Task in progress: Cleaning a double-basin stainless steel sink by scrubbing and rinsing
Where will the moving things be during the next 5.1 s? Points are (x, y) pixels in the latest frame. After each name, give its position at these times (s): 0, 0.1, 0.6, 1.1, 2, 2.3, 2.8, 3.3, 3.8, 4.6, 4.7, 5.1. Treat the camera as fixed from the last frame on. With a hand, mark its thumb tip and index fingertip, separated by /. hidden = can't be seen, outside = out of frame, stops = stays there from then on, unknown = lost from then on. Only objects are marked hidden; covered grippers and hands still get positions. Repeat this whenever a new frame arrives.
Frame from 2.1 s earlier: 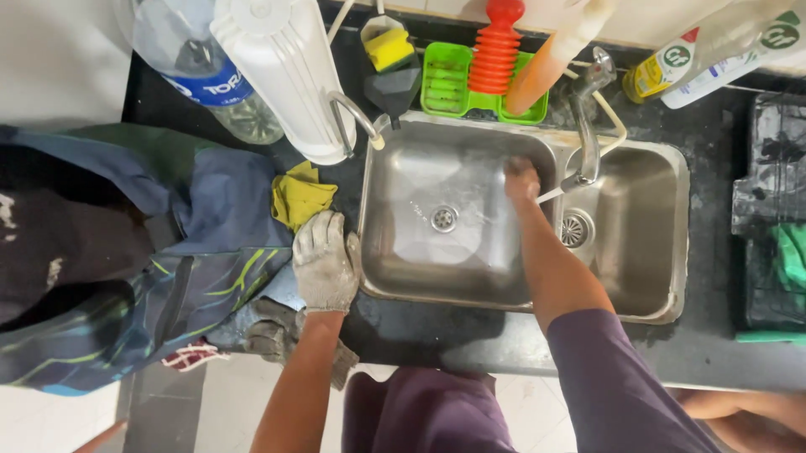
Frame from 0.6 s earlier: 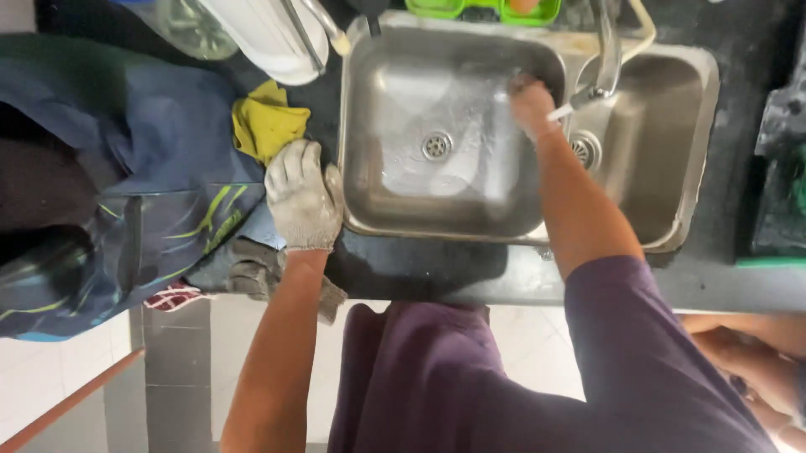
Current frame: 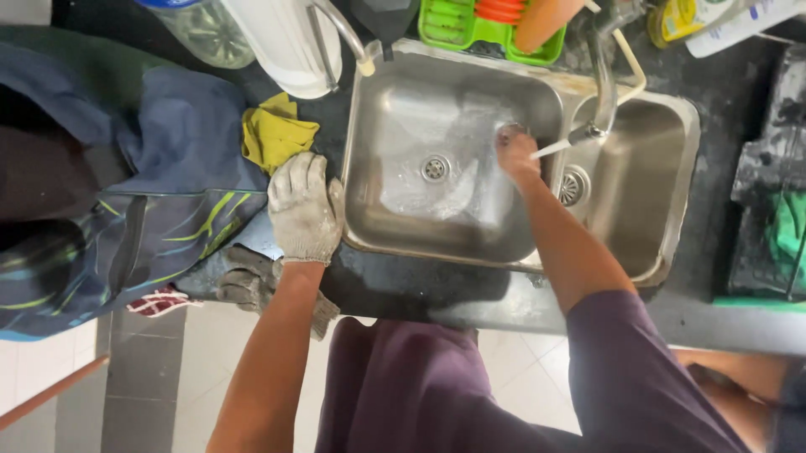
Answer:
right hand: (495, 135)/(495, 137) (501, 133)/(494, 138) (395, 219)/(400, 220) (369, 223)/(378, 227) (409, 160)/(409, 155) (422, 203)/(428, 209) (371, 84)/(360, 93) (378, 102)/(373, 106) (494, 151)/(498, 141) (499, 144)/(492, 148) (503, 151)/(496, 160) (498, 155)/(502, 161)

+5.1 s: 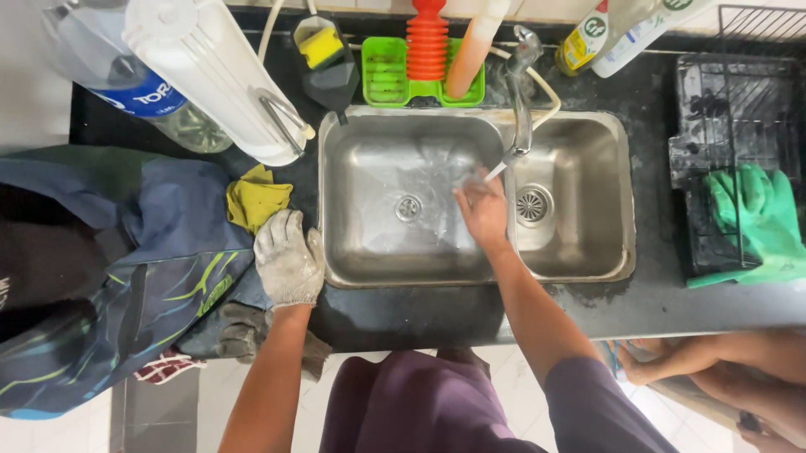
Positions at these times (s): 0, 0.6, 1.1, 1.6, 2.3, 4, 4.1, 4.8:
light grey work glove: (288, 259) (294, 260) (298, 259) (297, 261) (305, 305) (423, 293) (422, 282) (431, 296)
left hand: (312, 232)/(300, 212) (314, 232)/(302, 211) (316, 234)/(304, 212) (313, 235)/(302, 213) (312, 248)/(321, 239) (416, 245)/(431, 249) (435, 230)/(435, 235) (442, 241)/(458, 228)
right hand: (460, 187)/(466, 192) (473, 177)/(470, 172) (462, 189)/(469, 198) (465, 188)/(462, 175) (457, 221)/(470, 201) (448, 239)/(448, 237) (442, 244)/(449, 246) (451, 223)/(462, 241)

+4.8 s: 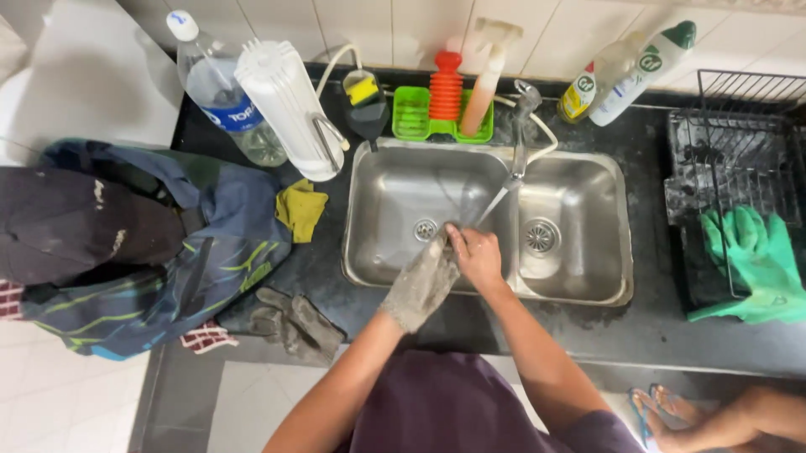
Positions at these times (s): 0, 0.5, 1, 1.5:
light grey work glove: (423, 282) (527, 243) (359, 285) (283, 335)
left hand: (437, 241)/(452, 232) (358, 344)/(362, 328) (352, 297)/(339, 262) (261, 219)/(235, 197)
right hand: (449, 231)/(459, 250) (521, 222)/(530, 237) (405, 245)/(401, 238) (485, 269)/(480, 270)

